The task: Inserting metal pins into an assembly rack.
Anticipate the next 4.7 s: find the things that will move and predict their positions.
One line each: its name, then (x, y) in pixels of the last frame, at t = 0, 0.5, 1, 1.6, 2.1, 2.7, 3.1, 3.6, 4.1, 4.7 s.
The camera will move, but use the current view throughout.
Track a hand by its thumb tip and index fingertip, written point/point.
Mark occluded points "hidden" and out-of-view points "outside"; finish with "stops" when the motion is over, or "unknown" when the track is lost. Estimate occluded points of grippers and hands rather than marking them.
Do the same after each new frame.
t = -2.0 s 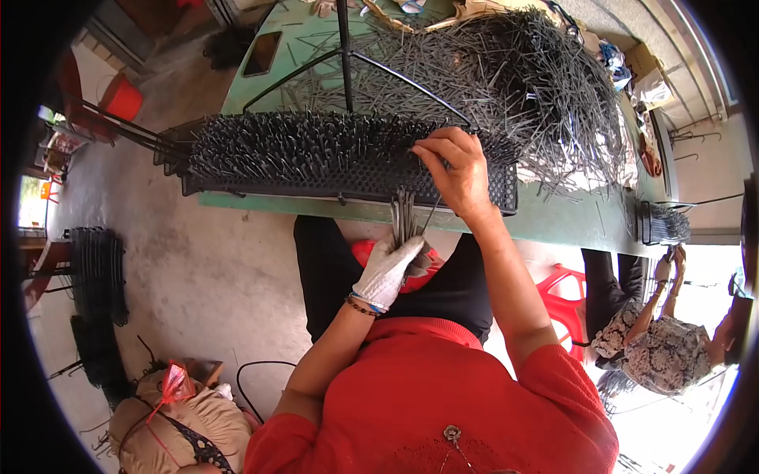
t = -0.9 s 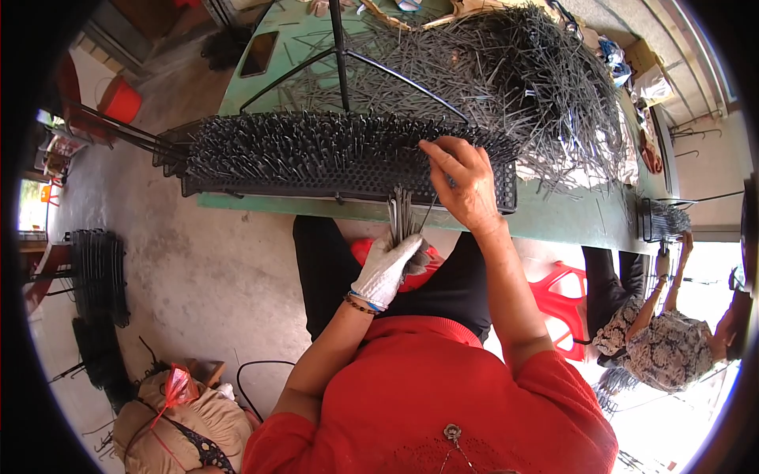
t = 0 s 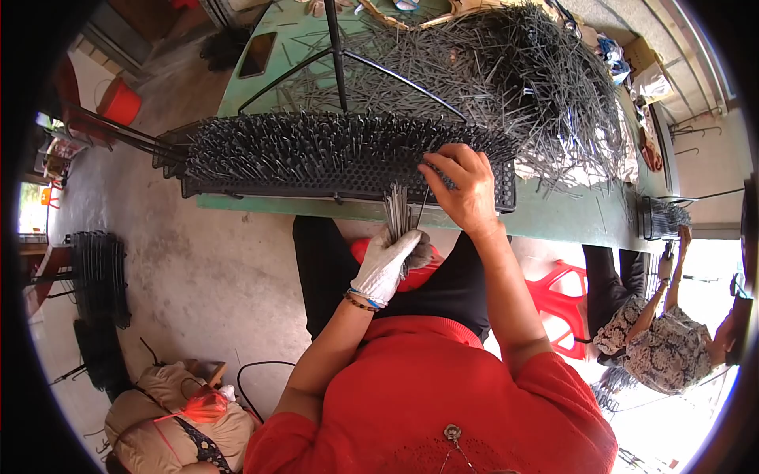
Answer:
bundle of gray metal pins: (397, 211) (400, 212) (411, 216) (411, 210) (409, 211) (413, 212) (408, 211) (406, 209) (406, 209) hidden
right hand: (432, 169)/(432, 157) (447, 162)/(450, 154) (463, 172)/(466, 158) (454, 144)/(460, 128) (440, 156)/(442, 146) (432, 198)/(435, 193) (444, 193)/(440, 197) (482, 151)/(476, 151) (469, 142)/(468, 138) (462, 156)/(466, 149)

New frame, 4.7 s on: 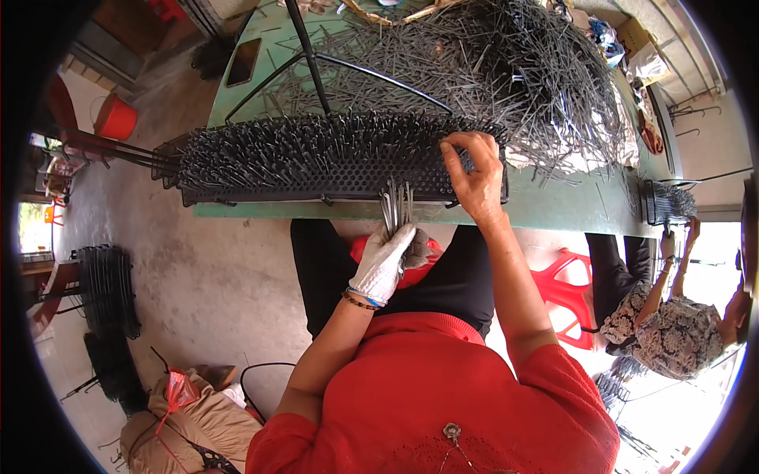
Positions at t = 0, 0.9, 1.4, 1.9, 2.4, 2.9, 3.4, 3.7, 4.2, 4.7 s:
bundle of gray metal pins: hidden hidden (409, 210) (400, 213) (369, 219) (361, 218) (355, 224) (353, 223) (345, 221) (356, 219)
right hand: (447, 148)/(450, 141) (445, 155)/(447, 147) (447, 171)/(449, 160) (433, 190)/(433, 190) (364, 134)/(369, 120) (352, 137)/(354, 125) (349, 137)/(349, 131) (345, 153)/(345, 145) (355, 178)/(361, 164) (370, 130)/(375, 121)

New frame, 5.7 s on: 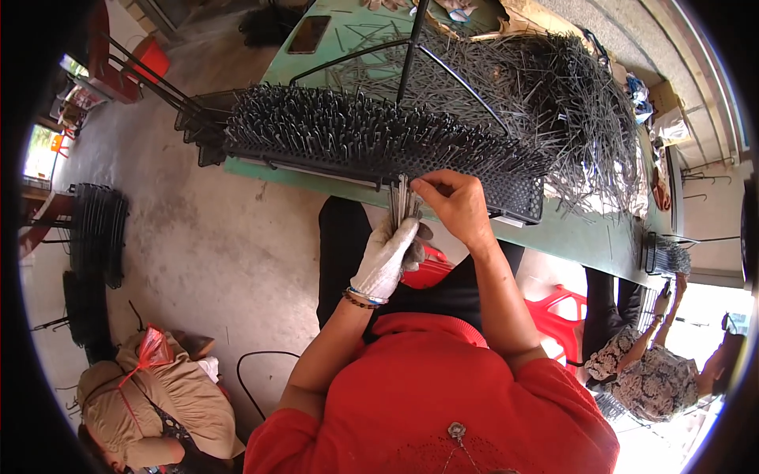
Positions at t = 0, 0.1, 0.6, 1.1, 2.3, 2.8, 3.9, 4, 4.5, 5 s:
bundle of gray metal pins: (402, 204) (400, 204) (395, 205) (400, 205) (390, 207) (388, 206) (384, 205) (385, 203) (387, 206) (391, 208)
right hand: (417, 185)/(420, 183) (425, 177)/(426, 176) (460, 130)/(457, 125) (428, 175)/(426, 174) (406, 145)/(409, 138) (395, 176)/(399, 168) (391, 166)/(393, 158) (391, 182)/(395, 177) (413, 128)/(416, 125) (397, 128)/(403, 123)

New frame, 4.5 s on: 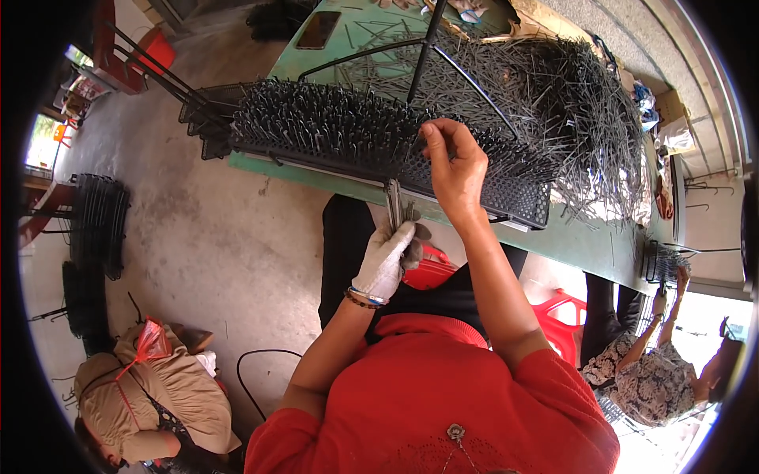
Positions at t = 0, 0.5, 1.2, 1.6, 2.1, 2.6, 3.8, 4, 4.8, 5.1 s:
bundle of gray metal pins: (395, 206) (399, 208) (401, 205) (411, 206) (425, 207) (417, 209) stops
small bunch of metal pins: hidden hidden hidden hidden (457, 194) (452, 152) (450, 151) hidden hidden hidden
left hand: (407, 225)/(414, 221) (410, 226)/(418, 222) (406, 220)/(415, 223) (415, 221)/(424, 225) (433, 223)/(437, 228) (425, 224)/(428, 228) unknown
right hand: (426, 130)/(428, 126) (408, 128)/(415, 124) (408, 147)/(414, 138) (421, 190)/(425, 189) (478, 167)/(472, 166) (473, 136)/(471, 132) (464, 143)/(469, 136) (465, 144)/(469, 137) (463, 143)/(465, 137) (468, 150)/(470, 144)

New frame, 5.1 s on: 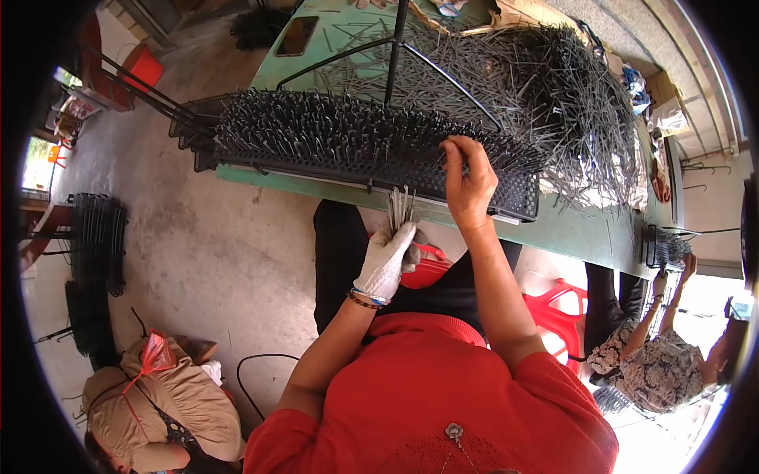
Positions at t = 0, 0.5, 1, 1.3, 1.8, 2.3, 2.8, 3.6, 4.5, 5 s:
bundle of gray metal pins: (401, 210) (401, 210) (401, 210) (401, 211) (401, 211) (396, 210) (392, 209) (402, 209) (416, 211) (419, 206)
right hand: (449, 145)/(450, 140) (443, 144)/(445, 138) (429, 150)/(431, 139) (431, 151)/(434, 140) (431, 150)/(436, 138) (437, 139)/(440, 130) (437, 133)/(443, 133) (433, 147)/(435, 142) (447, 184)/(447, 183) (458, 143)/(464, 133)

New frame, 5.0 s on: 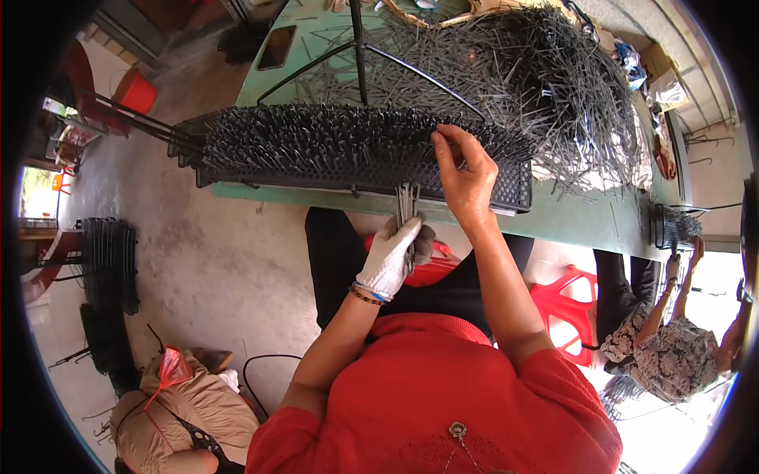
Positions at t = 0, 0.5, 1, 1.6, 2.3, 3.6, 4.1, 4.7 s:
bundle of gray metal pins: (407, 206) (406, 210) (404, 213) (408, 213) (410, 210) (406, 214) (415, 219) (406, 205)
left hand: (414, 219)/(421, 220) (413, 226)/(423, 225) (413, 228)/(420, 228) (409, 226)/(422, 231) (413, 228)/(422, 231) (406, 230)/(423, 233) (422, 235)/(432, 234) (409, 221)/(418, 224)
right hand: (436, 139)/(441, 128) (430, 143)/(435, 134) (418, 150)/(418, 142) (417, 153)/(418, 144) (409, 143)/(419, 146) (410, 154)/(416, 147) (428, 184)/(430, 192) (454, 152)/(447, 151)

